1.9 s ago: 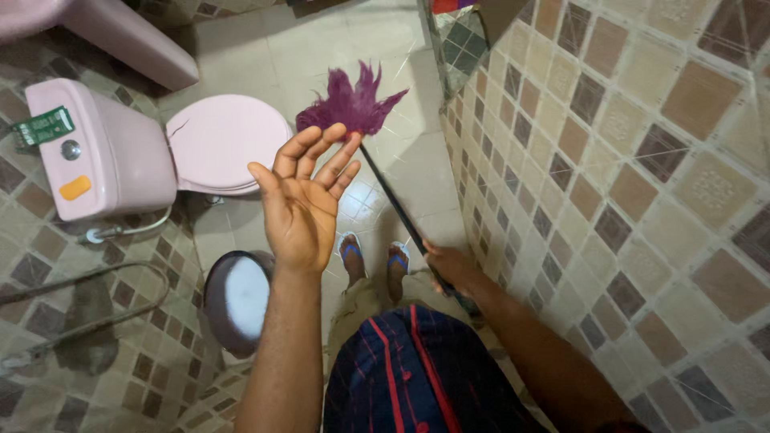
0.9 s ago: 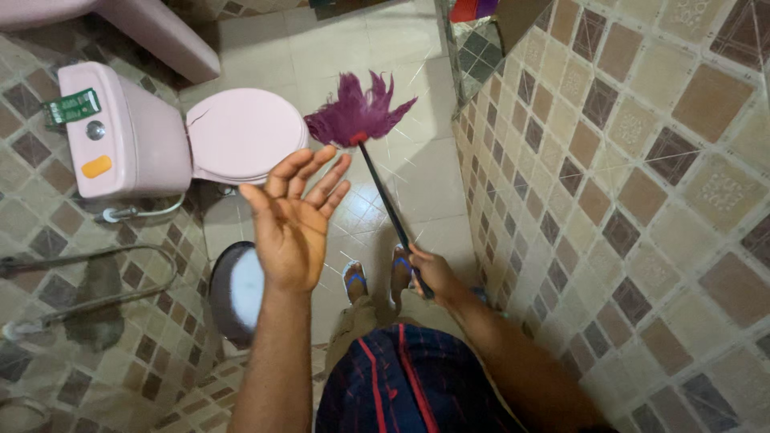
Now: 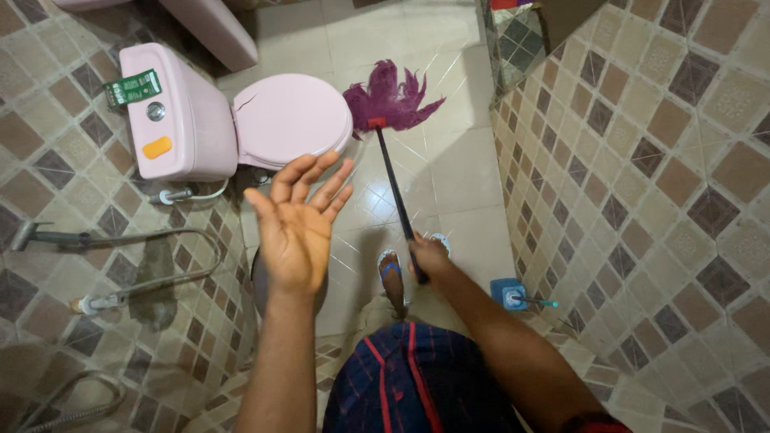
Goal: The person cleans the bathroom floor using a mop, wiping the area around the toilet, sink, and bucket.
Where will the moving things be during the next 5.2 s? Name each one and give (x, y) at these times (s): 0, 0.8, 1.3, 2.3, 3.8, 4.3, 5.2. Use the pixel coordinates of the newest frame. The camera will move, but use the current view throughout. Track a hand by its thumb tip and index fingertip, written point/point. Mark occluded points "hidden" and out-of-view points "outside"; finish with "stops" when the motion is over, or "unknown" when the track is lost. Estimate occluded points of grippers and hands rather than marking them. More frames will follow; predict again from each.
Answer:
mop with purple head and black handle: (391, 174) (395, 154) (421, 170) (471, 147) (532, 89) (536, 123) (516, 57)
left hand: (246, 193)/(308, 157) (236, 186)/(299, 153) (300, 144)/(362, 121) (406, 79)/(459, 63) (501, 22)/(538, 15) outside outside
right hand: (409, 241)/(406, 232) (425, 214)/(422, 204) (455, 251)/(453, 241) (501, 228)/(495, 224) (550, 155)/(546, 152) (559, 218)/(551, 216) (528, 144)/(525, 147)

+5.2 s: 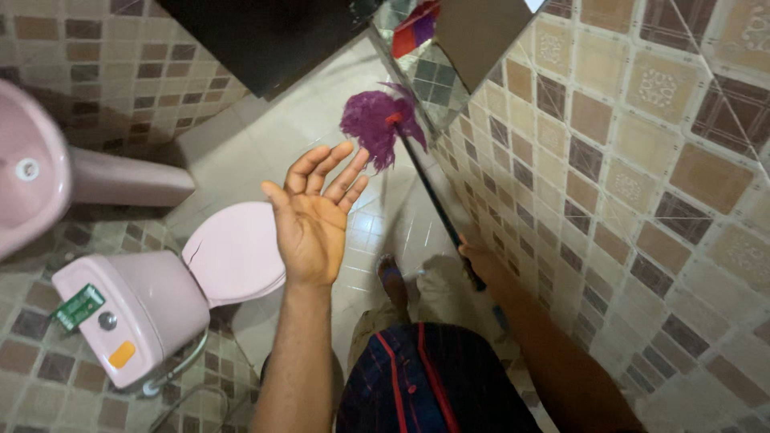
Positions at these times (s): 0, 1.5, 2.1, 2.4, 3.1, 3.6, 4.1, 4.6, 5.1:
mop with purple head and black handle: (421, 171) (390, 143) (356, 92) (365, 99) (337, 104) (323, 114) (297, 117) (282, 122) (281, 127)
left hand: (262, 185)/(324, 150) (257, 74)/(314, 48) (223, 65)/(271, 34) (237, 43)/(284, 13) (185, 38)/(237, 7) (125, 31)/outside (65, 27)/outside (17, 58)/(78, 18) outside/(40, 20)
right hand: (462, 251)/(461, 251) (448, 223)/(447, 210) (408, 143)/(405, 137) (429, 165)/(421, 162) (395, 155)/(390, 152) (391, 175)/(387, 166) (360, 174)/(359, 167) (354, 175)/(352, 164) (369, 170)/(367, 162)

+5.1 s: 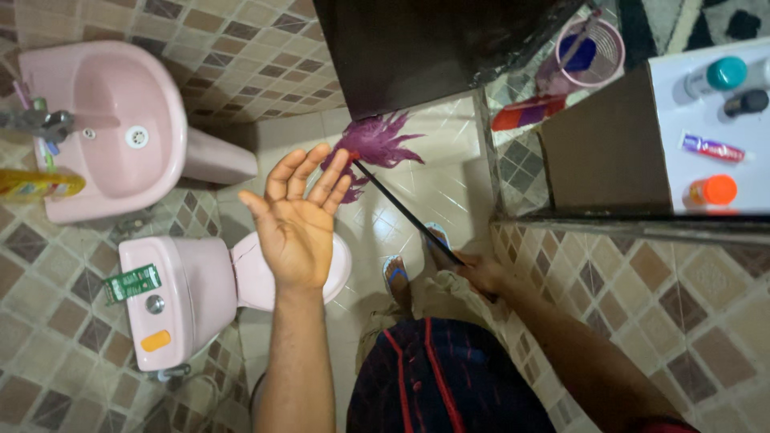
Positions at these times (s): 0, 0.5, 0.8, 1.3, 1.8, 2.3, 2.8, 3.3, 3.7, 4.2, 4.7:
mop with purple head and black handle: (387, 194) (365, 167) (399, 187) (362, 168) (377, 194) (332, 187) (345, 183) (323, 146) (320, 128) (357, 146) (307, 173)
left hand: (241, 196)/(298, 153) (249, 211)/(293, 159) (285, 188)/(322, 132) (295, 256)/(315, 194) (267, 239)/(294, 178) (216, 278)/(245, 214) (190, 271)/(221, 207) (170, 233)/(195, 170) (217, 175)/(231, 118) (231, 169)/(230, 108) (246, 249)/(240, 188)
right hand: (459, 271)/(455, 256) (431, 227)/(425, 213) (498, 231)/(488, 221) (426, 199)/(418, 189) (478, 230)/(467, 214) (407, 217)/(401, 206) (441, 220)/(435, 209) (401, 168)/(400, 166) (389, 139)/(385, 135) (462, 120)/(448, 119) (371, 159)/(370, 163)

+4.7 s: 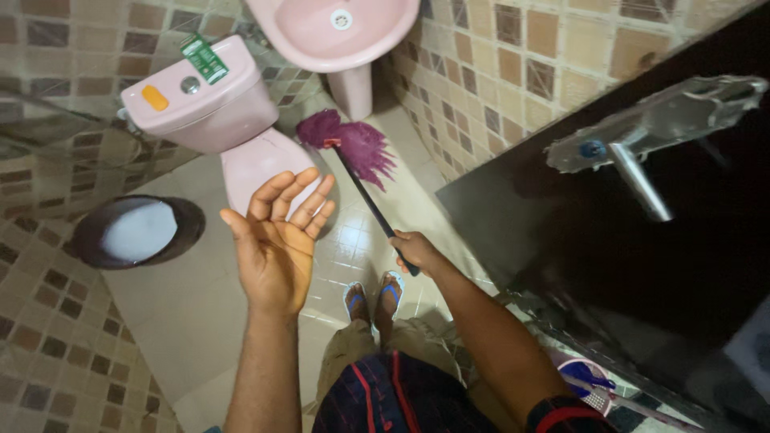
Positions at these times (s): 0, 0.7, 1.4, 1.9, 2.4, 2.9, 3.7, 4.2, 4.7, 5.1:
mop with purple head and black handle: (359, 185) (344, 226) (334, 222) (337, 206) (332, 169) (354, 191) (355, 177) (330, 153) (341, 188) (333, 189)
left hand: (224, 215)/(288, 178) (163, 227)/(237, 192) (97, 260)/(179, 217) (100, 233)/(178, 190) (129, 211)/(198, 163) (187, 195)/(240, 147) (196, 199)/(250, 153) (135, 189)/(202, 144) (131, 178)/(200, 135) (115, 190)/(183, 143)
right hand: (392, 240)/(390, 238) (400, 307)/(397, 299) (382, 300)/(381, 285) (391, 286)/(391, 273) (383, 228)/(379, 216) (422, 246)/(418, 235) (421, 233)/(417, 224) (371, 199)/(370, 198) (400, 258)/(398, 240) (387, 242)/(387, 227)

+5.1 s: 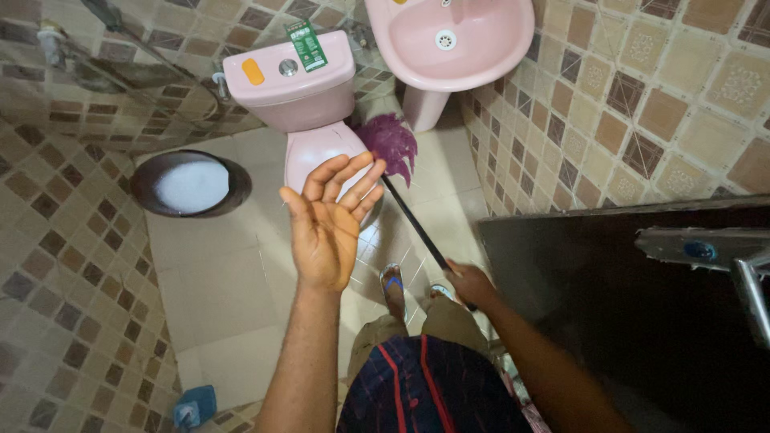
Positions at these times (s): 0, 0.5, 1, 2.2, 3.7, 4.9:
mop with purple head and black handle: (402, 204) (414, 213) (450, 263) (423, 293) (456, 262) (434, 329)
left hand: (282, 192)/(342, 159) (340, 254)/(389, 212) (418, 313)/(459, 262) (353, 423)/(401, 356) (361, 410)/(412, 347) outside/(371, 388)
right hand: (442, 269)/(443, 254) (454, 279)/(451, 259) (500, 332)/(492, 311) (475, 375)/(469, 351) (511, 344)/(509, 328) (524, 365)/(507, 352)

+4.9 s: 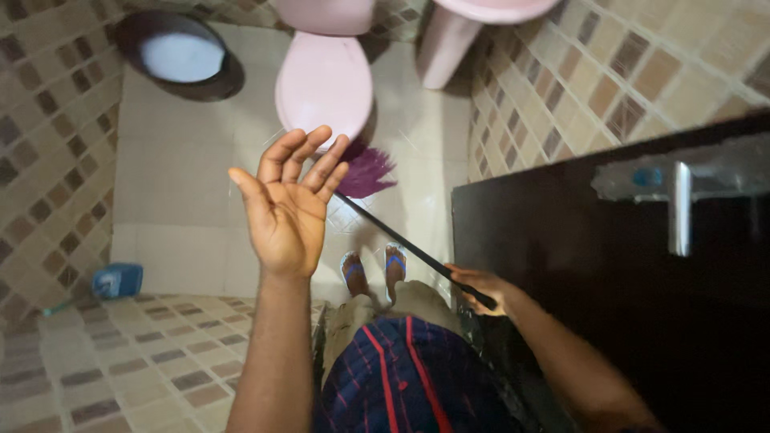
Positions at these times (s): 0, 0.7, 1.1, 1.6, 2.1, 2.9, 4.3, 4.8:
mop with purple head and black handle: (380, 225) (288, 199) (317, 226) (288, 208) (239, 186) (209, 178) (157, 163) (181, 188)
left hand: (230, 173)/(297, 133) (126, 319)/(185, 246) (120, 283)/(179, 214) (33, 248)/(104, 180) outside/(41, 201) outside outside outside
right hand: (453, 275)/(442, 267) (348, 243)/(341, 233) (411, 278)/(398, 256) (357, 251)/(350, 239) (304, 230)/(299, 218) (296, 208)/(285, 192) (234, 176)/(233, 162) (290, 197)/(279, 182)

